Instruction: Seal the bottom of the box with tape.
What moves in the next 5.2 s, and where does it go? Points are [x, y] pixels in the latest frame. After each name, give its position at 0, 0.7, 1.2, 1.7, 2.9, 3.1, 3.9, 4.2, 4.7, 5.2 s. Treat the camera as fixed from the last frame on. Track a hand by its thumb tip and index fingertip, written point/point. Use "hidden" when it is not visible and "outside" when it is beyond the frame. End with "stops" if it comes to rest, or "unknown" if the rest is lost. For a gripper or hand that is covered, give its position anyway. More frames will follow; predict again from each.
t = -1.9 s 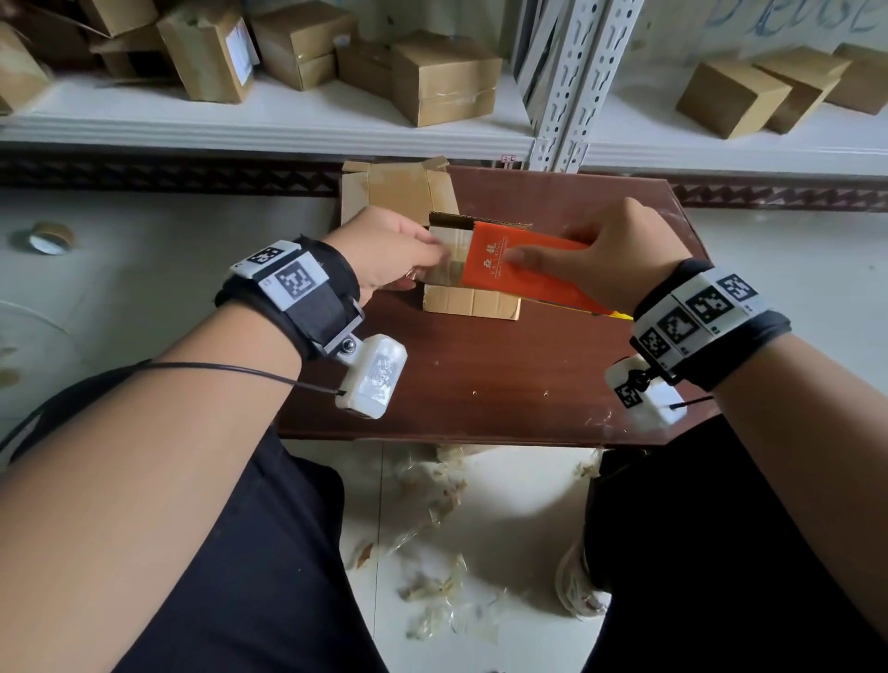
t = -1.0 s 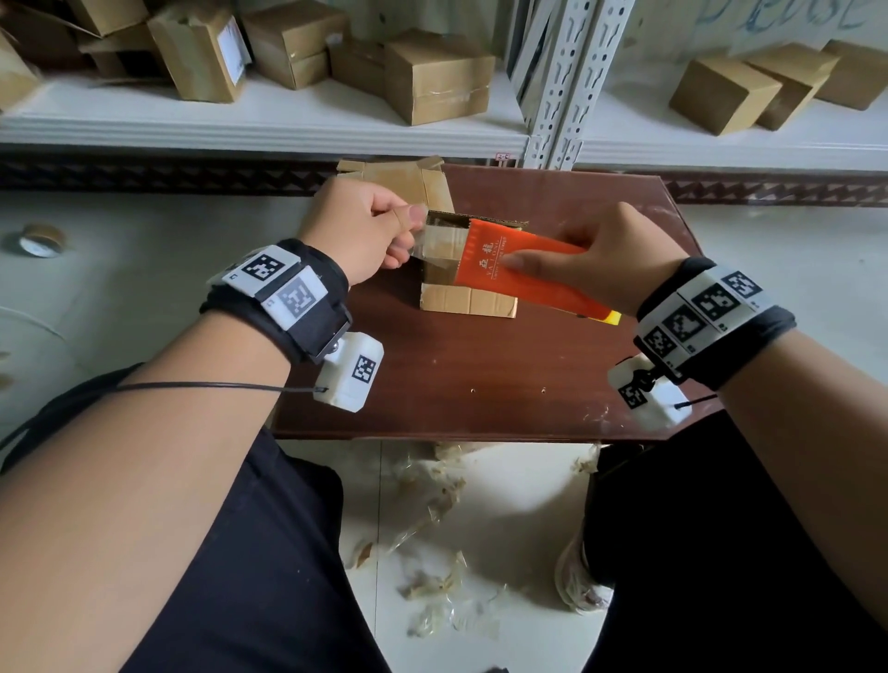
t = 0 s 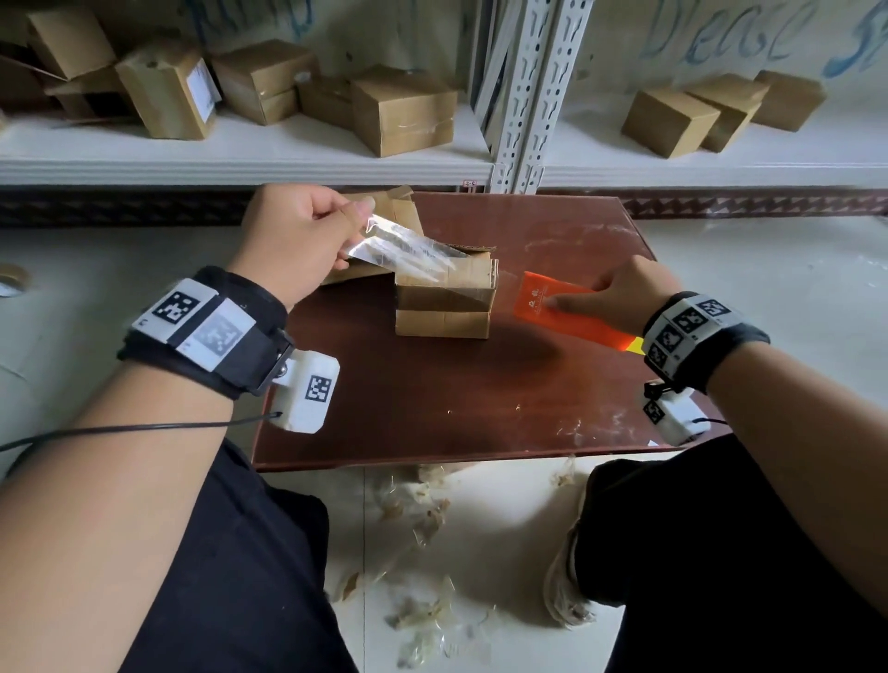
orange tape dispenser with yellow roll: [580, 312] [562, 317] [539, 320] [541, 313] [558, 300] [556, 300] [578, 287] stops
strip of clear tape: [423, 260] [484, 272] [477, 280] [494, 261] [525, 264] [523, 267] [451, 248] [460, 231] [470, 218] [456, 227]
left hand: [368, 198]/[366, 229] [455, 249]/[444, 261] [462, 264]/[457, 272] [464, 239]/[465, 247] [531, 290]/[513, 304] [528, 292]/[507, 310] [438, 206]/[443, 225] [436, 199]/[443, 219] [430, 188]/[438, 200] [410, 182]/[414, 191]
right hand: [545, 299]/[595, 322] [537, 289]/[572, 315] [511, 312]/[538, 292] [531, 294]/[559, 308] [532, 275]/[575, 301] [527, 275]/[572, 301] [525, 249]/[535, 261] [429, 301]/[428, 275] [448, 290]/[460, 274] [503, 285]/[495, 262]

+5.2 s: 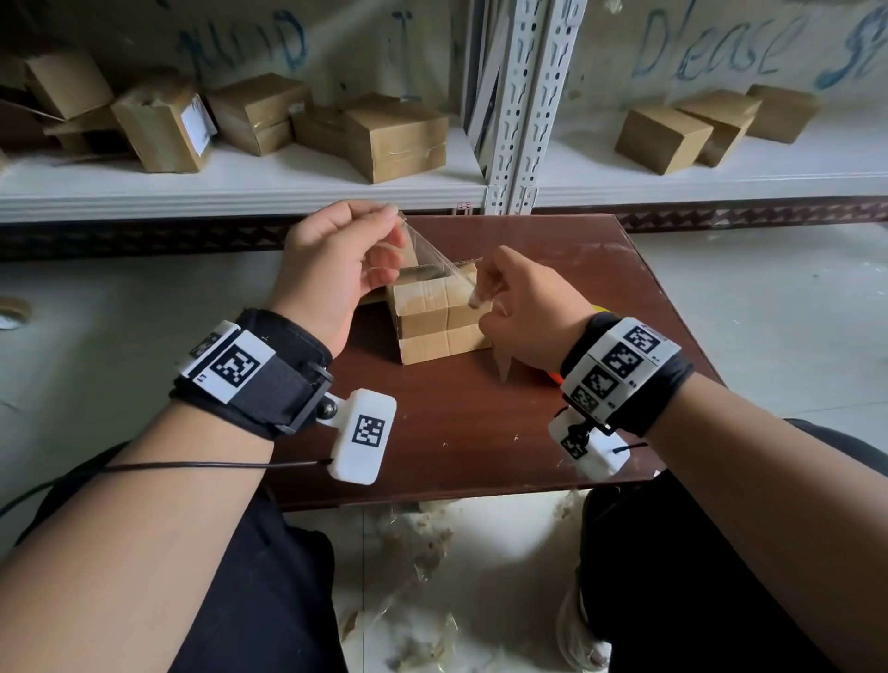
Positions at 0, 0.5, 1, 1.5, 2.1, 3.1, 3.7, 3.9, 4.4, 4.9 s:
small cardboard box: [438, 314] [438, 314] [438, 314] [438, 314] [437, 310] [422, 384] [428, 398] [420, 387] [421, 389] [443, 391]
strip of clear tape: [441, 260] [425, 263] [420, 257] [444, 238] [430, 254] [434, 302] [415, 342] [420, 310] stops
left hand: [392, 217]/[395, 227] [344, 211]/[349, 221] [320, 217]/[324, 222] [365, 236]/[355, 240] [360, 242]/[366, 246] [355, 318]/[365, 325] [358, 321]/[368, 334] [359, 297]/[369, 307] [341, 299]/[349, 305] [343, 297]/[360, 299]
right hand: [494, 316]/[484, 293] [453, 341]/[489, 318] [500, 274]/[545, 285] [519, 227]/[532, 241] [494, 255]/[491, 269] [513, 275]/[515, 287] [476, 287]/[477, 300] [487, 267]/[490, 281] [479, 264]/[475, 275] [475, 281]/[478, 294]

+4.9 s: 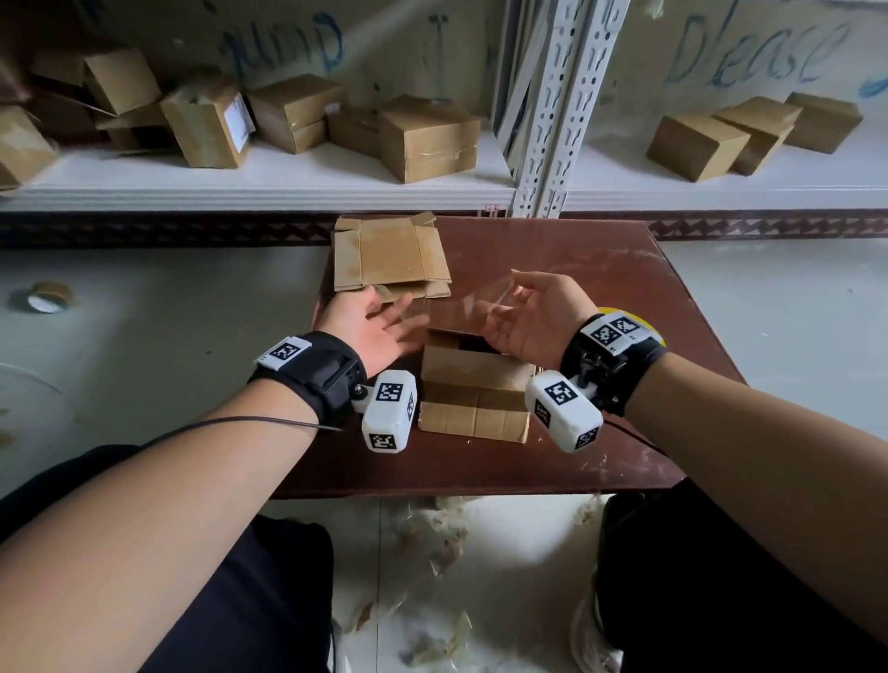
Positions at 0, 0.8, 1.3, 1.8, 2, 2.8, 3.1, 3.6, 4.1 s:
small cardboard box: [475, 387] [480, 393] [478, 401] [465, 395] [467, 394] [452, 387] stops
strip of clear tape: [451, 308] [478, 309] [468, 333] [458, 343] [465, 330] [438, 337] [434, 344] [442, 350] [444, 350]
left hand: [376, 293]/[392, 295] [398, 292]/[418, 294] [393, 321]/[407, 316] [386, 328]/[406, 327] [383, 331]/[406, 325] [356, 326]/[378, 334] [358, 320]/[364, 332] [401, 342]/[367, 346] [405, 343]/[366, 352]
right hand: [507, 281]/[510, 295] [538, 287]/[533, 304] [522, 315]/[527, 337] [506, 292]/[514, 321] [501, 302]/[509, 321] [476, 332]/[513, 338] [474, 335]/[508, 343] [481, 339]/[517, 338] [483, 341]/[504, 338]

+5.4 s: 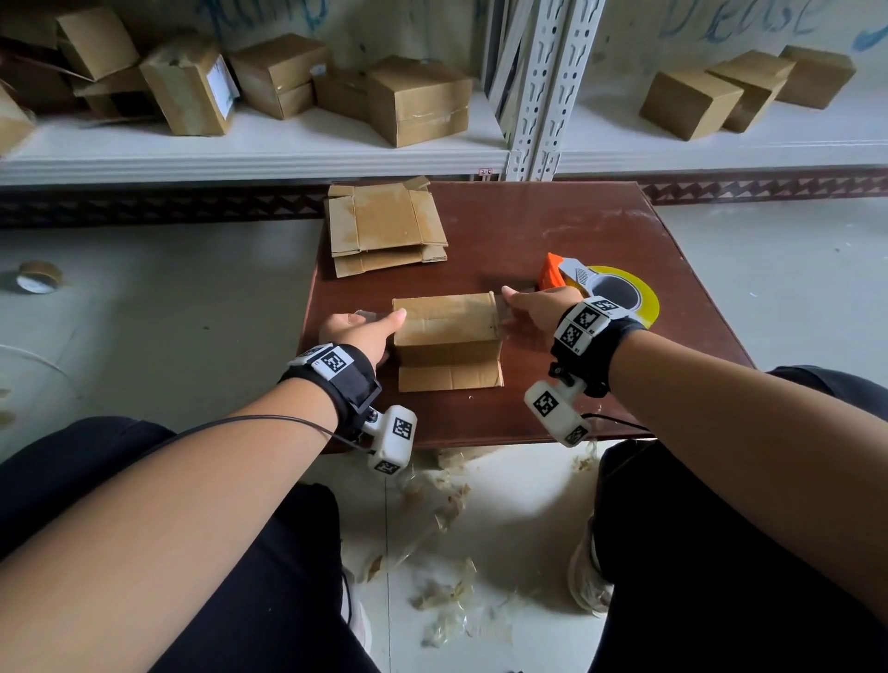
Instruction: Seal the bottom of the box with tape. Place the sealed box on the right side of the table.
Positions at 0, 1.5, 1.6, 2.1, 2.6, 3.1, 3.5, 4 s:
small cardboard box: [447, 340] [455, 281] [454, 256] [464, 216] [486, 213] [493, 220] [484, 213] [465, 212]
strip of clear tape: [445, 315] [454, 257] [453, 234] [468, 201] [507, 200] [516, 208] [491, 198] [466, 202]
left hand: [403, 309]/[372, 318] [377, 250]/[385, 257] [371, 223]/[378, 232] [385, 186]/[381, 188] [430, 189]/[424, 190] [446, 197]/[434, 220] [417, 192]/[404, 193] [381, 231]/[384, 194]
right hand: [499, 293]/[511, 307] [515, 236]/[508, 251] [527, 217]/[518, 230] [540, 191]/[522, 213] [560, 200]/[538, 212] [554, 202]/[533, 222] [558, 191]/[528, 202] [534, 186]/[539, 199]

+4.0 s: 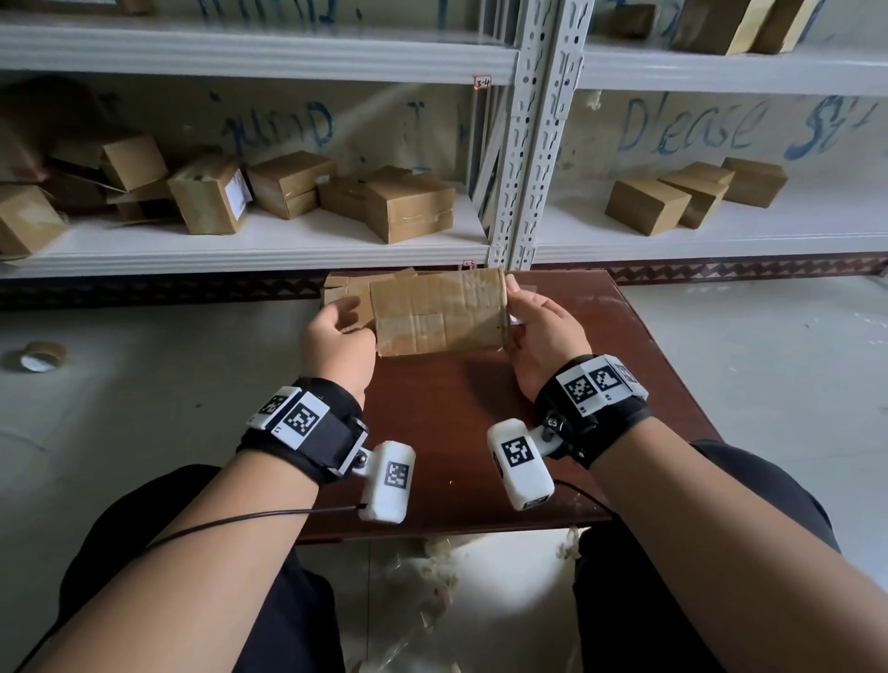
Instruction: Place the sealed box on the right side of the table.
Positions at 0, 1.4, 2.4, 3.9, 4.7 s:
small cardboard box: [440, 312] [419, 318] [429, 329] [433, 319] [433, 319]
strip of clear tape: [440, 304] [418, 308] [431, 316] [437, 302] [435, 304]
left hand: [365, 329]/[368, 297] [348, 290]/[367, 328] [375, 295]/[366, 322] [425, 305]/[382, 315] [425, 299]/[389, 313]
right hand: [499, 291]/[504, 302] [478, 299]/[481, 305] [496, 302]/[491, 344] [432, 302]/[473, 283] [453, 298]/[468, 285]

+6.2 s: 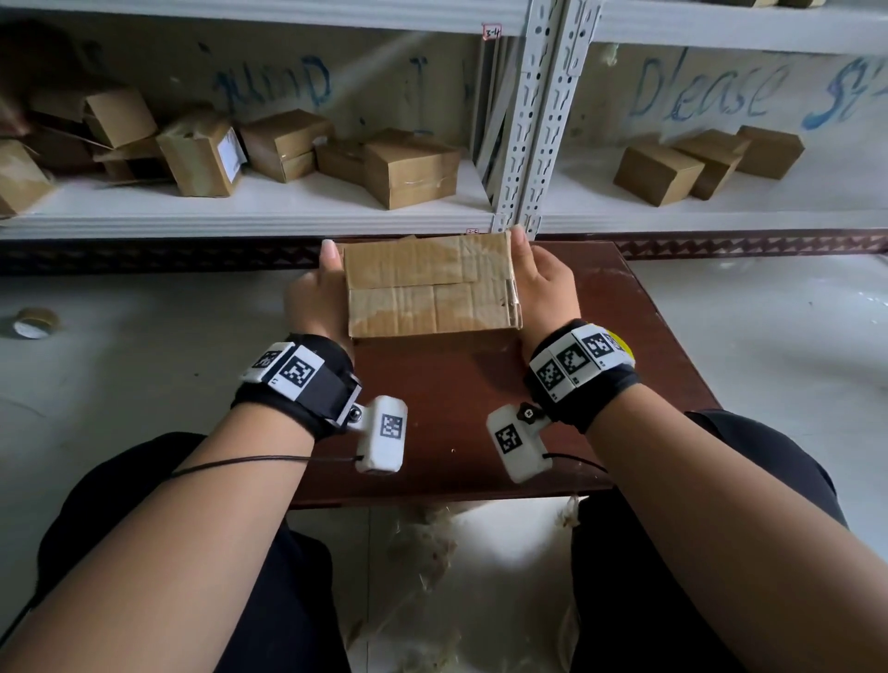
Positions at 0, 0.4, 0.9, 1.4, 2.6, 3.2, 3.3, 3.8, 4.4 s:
small cardboard box: [431, 286] [438, 297] [418, 283] [429, 282] [437, 289] [423, 304] [422, 308] [434, 298] [431, 298]
strip of clear tape: [431, 283] [441, 290] [422, 273] [430, 272] [436, 282] [423, 301] [422, 306] [434, 312] [431, 327]
left hand: [323, 233]/[358, 291] [445, 267]/[397, 270] [436, 253]/[375, 261] [401, 261]/[378, 268] [417, 272]/[393, 308] [380, 268]/[349, 312] [386, 279]/[345, 320] [404, 276]/[371, 316] [393, 285]/[385, 301]
right hand: [513, 220]/[493, 266] [523, 230]/[516, 280] [517, 241]/[493, 258] [448, 271]/[478, 250] [459, 272]/[475, 291] [472, 281]/[489, 329] [469, 286]/[490, 331] [466, 275]/[474, 320] [473, 283]/[487, 299]

